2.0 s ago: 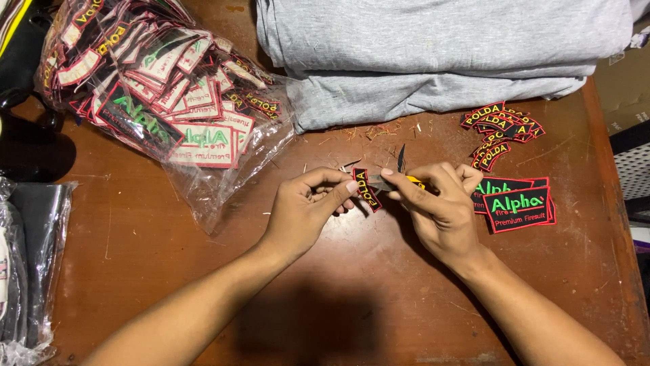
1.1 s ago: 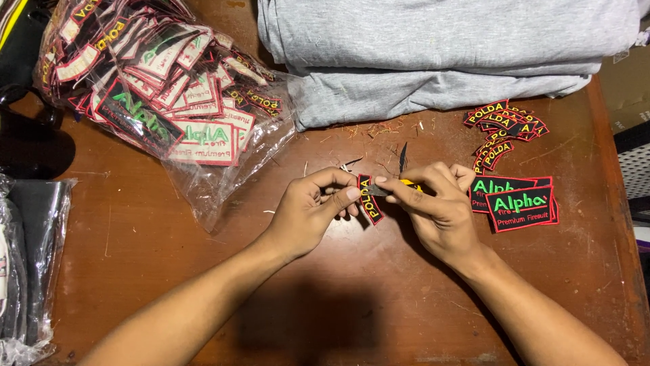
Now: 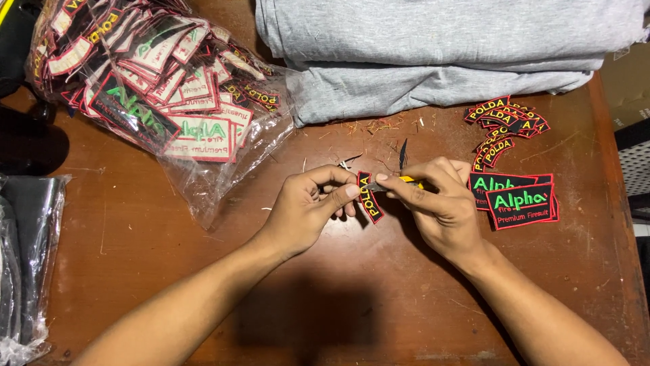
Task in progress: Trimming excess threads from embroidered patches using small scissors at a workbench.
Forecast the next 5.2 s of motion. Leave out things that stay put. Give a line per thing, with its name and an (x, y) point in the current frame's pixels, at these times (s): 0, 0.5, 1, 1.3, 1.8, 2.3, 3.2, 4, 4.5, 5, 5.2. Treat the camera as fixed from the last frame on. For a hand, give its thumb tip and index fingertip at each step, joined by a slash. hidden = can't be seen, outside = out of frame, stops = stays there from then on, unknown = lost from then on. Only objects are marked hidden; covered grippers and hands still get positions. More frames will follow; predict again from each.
curved black POLDA patch: (368, 198) (363, 188) (359, 180) (361, 182) (364, 183) (365, 183) (367, 186) (369, 189) (360, 179) (366, 192) (366, 195)
yellow-handled thread snips: (399, 183) (419, 173) (397, 185) (398, 185) (401, 183) (401, 182) (401, 181) (402, 181) (416, 173) (403, 180) (403, 181)
left hand: (357, 188)/(362, 188) (351, 180)/(354, 179) (349, 173)/(350, 169) (351, 176)/(354, 174) (354, 177)/(355, 175) (352, 178)/(356, 175) (357, 181)/(359, 177) (356, 183)/(359, 176) (349, 174)/(351, 173) (356, 184)/(357, 182) (357, 186)/(360, 184)
right hand: (390, 194)/(381, 184) (404, 173)/(399, 159) (383, 196)/(377, 178) (385, 195)/(378, 176) (388, 192)/(382, 174) (387, 193)/(380, 175) (388, 190)/(382, 174) (387, 190)/(380, 177) (405, 171)/(400, 155) (392, 191)/(383, 175) (392, 191)/(382, 179)

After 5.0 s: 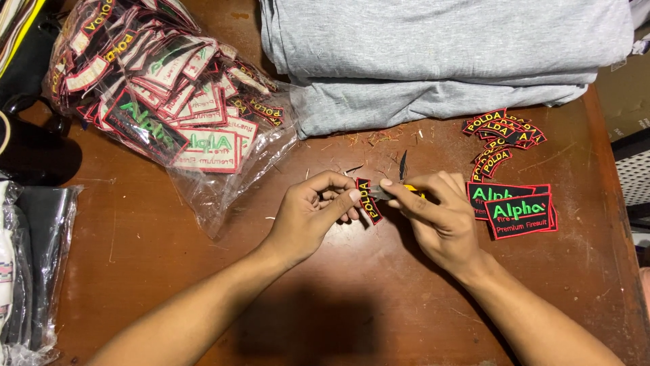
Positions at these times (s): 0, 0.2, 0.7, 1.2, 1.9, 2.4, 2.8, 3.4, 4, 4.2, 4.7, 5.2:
curved black POLDA patch: (367, 202) (367, 205) (364, 209) (363, 213) (363, 215) (364, 214) (365, 214) (369, 207) (363, 198) (364, 206) (368, 229) (377, 226)
yellow-handled thread snips: (402, 191) (402, 192) (402, 192) (399, 197) (395, 201) (396, 201) (395, 199) (398, 193) (404, 185) (395, 197) (420, 180) (421, 207)
left hand: (357, 194)/(358, 193) (358, 197)/(361, 195) (356, 198)/(360, 198) (356, 200)/(363, 202) (357, 202)/(362, 209) (357, 202)/(363, 207) (358, 202)/(364, 205) (365, 212)/(365, 197) (360, 199)/(361, 193) (359, 207)/(364, 204) (365, 231)/(367, 230) (371, 227)/(373, 232)
right hand: (392, 201)/(383, 187) (392, 202)/(383, 191) (393, 201)/(384, 189) (390, 205)/(381, 198) (385, 211)/(378, 200) (384, 212)/(377, 200) (384, 210)/(379, 198) (387, 206)/(381, 188) (396, 197)/(407, 160) (386, 206)/(387, 179) (424, 191)/(401, 169) (387, 207)/(387, 203)

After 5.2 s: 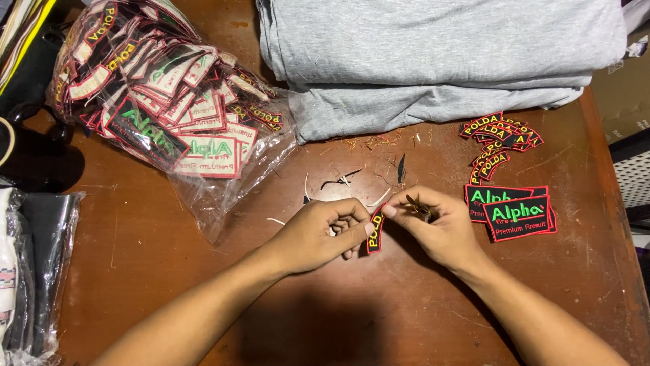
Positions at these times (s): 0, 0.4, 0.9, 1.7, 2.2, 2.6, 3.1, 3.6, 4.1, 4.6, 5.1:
curved black POLDA patch: (375, 229) (373, 217) (368, 196) (360, 198) (359, 199) (360, 199) stops
yellow-handled thread snips: (418, 209) (416, 213) (421, 205) (406, 188) (398, 192) (399, 192) (398, 195) (396, 200) (389, 199) (385, 206) (403, 189)
left hand: (369, 230)/(371, 235) (371, 230)/(377, 224) (356, 200)/(362, 195) (358, 196)/(360, 198) (358, 198)/(361, 198) (359, 198)/(363, 199) (361, 201)/(366, 203) (359, 200)/(362, 200) (360, 204)/(366, 199) (366, 215)/(368, 204) (364, 212)/(366, 203)
right hand: (385, 210)/(384, 206) (383, 213)/(382, 211) (389, 211)/(390, 200) (396, 198)/(394, 170) (386, 203)/(381, 183) (387, 202)/(383, 183) (388, 204)/(380, 183) (387, 203)/(377, 191) (383, 206)/(379, 182) (382, 211)/(370, 193) (403, 195)/(388, 176)

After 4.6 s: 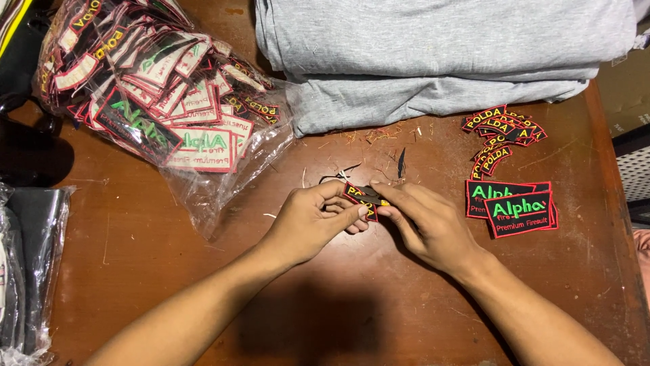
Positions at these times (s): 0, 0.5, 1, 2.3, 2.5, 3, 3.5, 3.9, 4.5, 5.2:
curved black POLDA patch: (363, 200) (361, 200) (361, 197) (357, 214) (357, 215) (358, 217) (363, 204) (356, 200) (363, 191) (365, 190)
yellow-handled thread snips: (386, 202) (404, 185) (405, 186) (398, 198) (398, 199) (398, 199) (418, 182) (414, 176) (404, 181) (401, 182)
left hand: (366, 212)/(368, 200) (365, 209)/(367, 199) (360, 196)/(363, 205) (357, 208)/(358, 223) (357, 208)/(356, 224) (358, 210)/(357, 225) (359, 202)/(361, 213) (360, 200)/(360, 198) (361, 204)/(364, 177) (361, 202)/(361, 189)
right hand: (382, 208)/(370, 189) (404, 191)/(389, 171) (396, 192)/(386, 172) (388, 211)/(376, 196) (388, 211)/(376, 196) (388, 210)/(376, 199) (405, 184)/(396, 169) (405, 181)/(403, 156) (394, 194)/(391, 172) (392, 192)/(389, 170)

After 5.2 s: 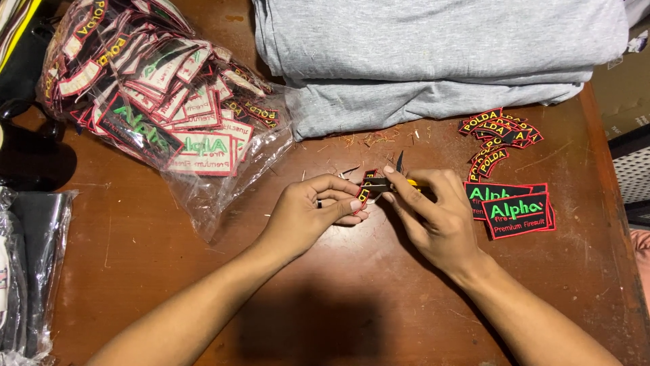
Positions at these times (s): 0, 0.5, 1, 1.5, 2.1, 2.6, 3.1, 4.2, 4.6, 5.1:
left hand: (360, 204)/(360, 191) (349, 192)/(356, 185) (348, 195)/(354, 196) (349, 195)/(356, 196) (351, 197)/(358, 197) (347, 189)/(354, 188) (353, 198)/(362, 186) (355, 199)/(362, 189) (354, 200)/(361, 195) (351, 195)/(358, 190)
right hand: (391, 194)/(387, 173) (390, 197)/(383, 177) (393, 201)/(380, 186) (394, 202)/(381, 187) (395, 201)/(382, 189) (398, 192)/(391, 173) (396, 194)/(387, 175) (405, 192)/(388, 176) (400, 192)/(384, 178) (392, 196)/(386, 175)

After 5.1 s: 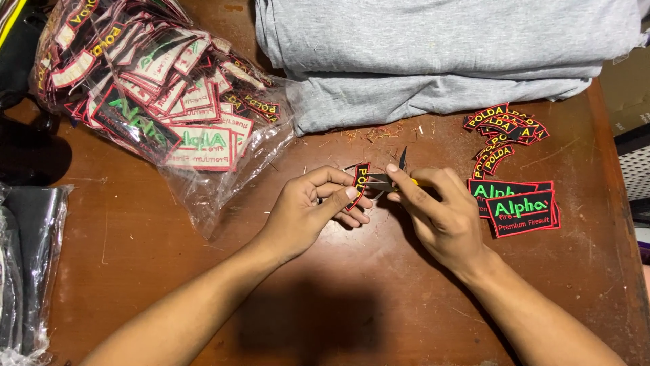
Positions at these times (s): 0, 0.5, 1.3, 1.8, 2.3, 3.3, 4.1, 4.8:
yellow-handled thread snips: (402, 182) (401, 186) (398, 197) (396, 190) (389, 197) (395, 191) (397, 187) (396, 193)
right hand: (395, 193)/(390, 172) (398, 194)/(388, 176) (387, 203)/(373, 183) (393, 196)/(385, 181) (381, 203)/(375, 176) (400, 196)/(380, 182) (395, 195)/(385, 177) (392, 198)/(382, 184)

